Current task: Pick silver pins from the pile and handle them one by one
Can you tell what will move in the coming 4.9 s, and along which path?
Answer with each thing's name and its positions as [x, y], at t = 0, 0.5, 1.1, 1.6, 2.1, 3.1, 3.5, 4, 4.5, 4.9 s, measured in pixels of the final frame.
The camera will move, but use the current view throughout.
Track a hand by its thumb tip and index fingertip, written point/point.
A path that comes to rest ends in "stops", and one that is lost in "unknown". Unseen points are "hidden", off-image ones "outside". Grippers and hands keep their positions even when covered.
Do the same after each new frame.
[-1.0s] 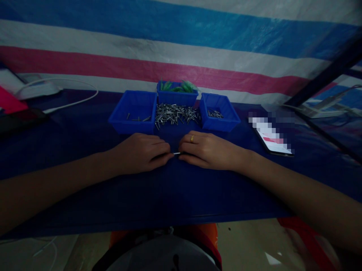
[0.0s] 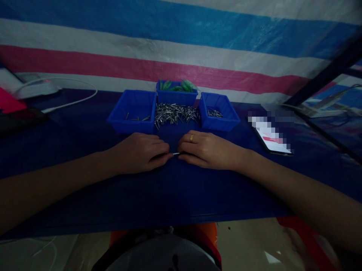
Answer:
left hand: [171, 155]/[161, 158] [170, 155]/[161, 158] [170, 155]/[164, 157] [169, 153]/[163, 156] [169, 154]/[163, 155] [169, 152]/[164, 155] [169, 151]/[161, 156] [171, 152]/[160, 157] [168, 149]/[159, 156] [168, 148]/[158, 153]

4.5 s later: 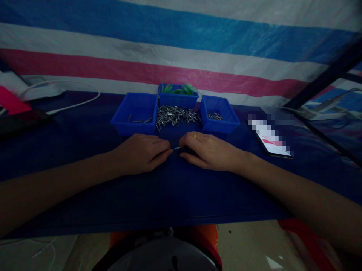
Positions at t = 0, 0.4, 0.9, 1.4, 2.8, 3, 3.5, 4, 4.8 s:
silver pin: [176, 148] [175, 148] [175, 142] [175, 137] [176, 137] [176, 136] [172, 129] hidden hidden
left hand: [170, 151]/[160, 157] [170, 149]/[159, 155] [167, 148]/[161, 149] [167, 148]/[160, 152] stops
right hand: [181, 156]/[178, 151] [181, 159]/[181, 156] [183, 150]/[183, 148] [183, 148]/[182, 145] [183, 150]/[177, 144] [183, 150]/[176, 143] [180, 147]/[171, 134] [179, 145]/[170, 133] [182, 141]/[174, 126]

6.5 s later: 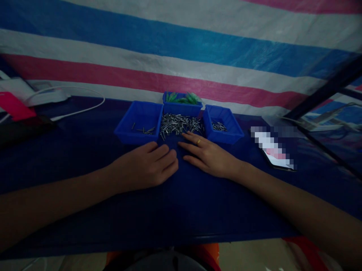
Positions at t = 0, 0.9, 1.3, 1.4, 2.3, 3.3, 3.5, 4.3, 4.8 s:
silver pin: hidden hidden hidden hidden hidden [179, 161] [178, 161] [178, 161] [181, 172]
left hand: [170, 160]/[171, 161] [171, 161]/[168, 160] [171, 161]/[169, 161] [170, 160]/[169, 160] [170, 160]/[169, 160] [174, 164]/[170, 160] [175, 164]/[171, 161] [177, 164]/[173, 159] [178, 173]/[180, 173]
right hand: [185, 157]/[179, 143] [184, 159]/[177, 144] [184, 158]/[177, 143] [185, 157]/[179, 141] [189, 154]/[184, 146] [187, 173]/[188, 172] [187, 174]/[186, 173] [187, 164]/[188, 163] [185, 170]/[185, 168]

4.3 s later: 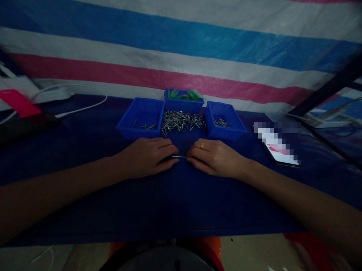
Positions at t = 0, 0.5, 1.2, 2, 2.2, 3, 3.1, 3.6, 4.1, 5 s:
silver pin: [179, 157] [183, 168] [182, 162] [184, 157] [184, 157] [185, 156] [185, 156] [183, 155] [180, 153] [181, 149]
left hand: [178, 159]/[175, 155] [180, 168]/[181, 168] [179, 163]/[176, 162] [175, 157]/[171, 159] [175, 157]/[172, 158] [176, 156]/[171, 158] [176, 156]/[170, 159] [177, 157]/[173, 158] [179, 160]/[182, 156] [177, 152]/[175, 150]
right hand: [188, 160]/[189, 159] [186, 166]/[186, 164] [186, 167]/[186, 163] [188, 161]/[194, 162] [189, 161]/[194, 161] [188, 161]/[194, 161] [188, 161]/[194, 161] [188, 160]/[194, 161] [180, 158]/[184, 160] [184, 154]/[188, 156]

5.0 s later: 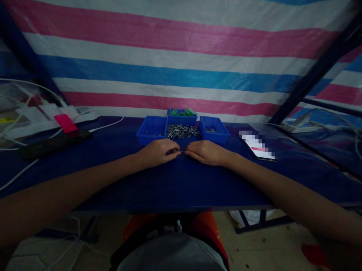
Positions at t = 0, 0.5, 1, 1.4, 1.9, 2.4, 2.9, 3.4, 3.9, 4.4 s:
left hand: [179, 153]/[178, 153] [177, 151]/[175, 151] [175, 154]/[172, 154] [174, 154]/[172, 154] [173, 152]/[170, 152] [171, 151]/[168, 150] [171, 151]/[168, 151] [172, 151]/[169, 152] [175, 153]/[172, 153] [176, 154]/[174, 155]
right hand: [185, 153]/[188, 157] [187, 151]/[190, 153] [211, 124]/[212, 131] [206, 126]/[209, 129] [203, 134]/[203, 134] [182, 153]/[178, 144] [184, 151]/[179, 143] [185, 150]/[184, 151] [190, 149]/[185, 150] [186, 155]/[184, 157]

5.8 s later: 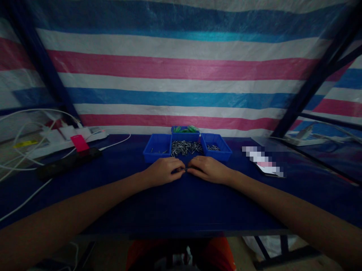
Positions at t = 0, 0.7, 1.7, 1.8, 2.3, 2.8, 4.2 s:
left hand: [183, 172]/[183, 172] [183, 170]/[177, 171] [184, 170]/[177, 169] [184, 169]/[177, 169] [182, 168]/[180, 168] [183, 166]/[179, 166] [180, 165]/[176, 166]

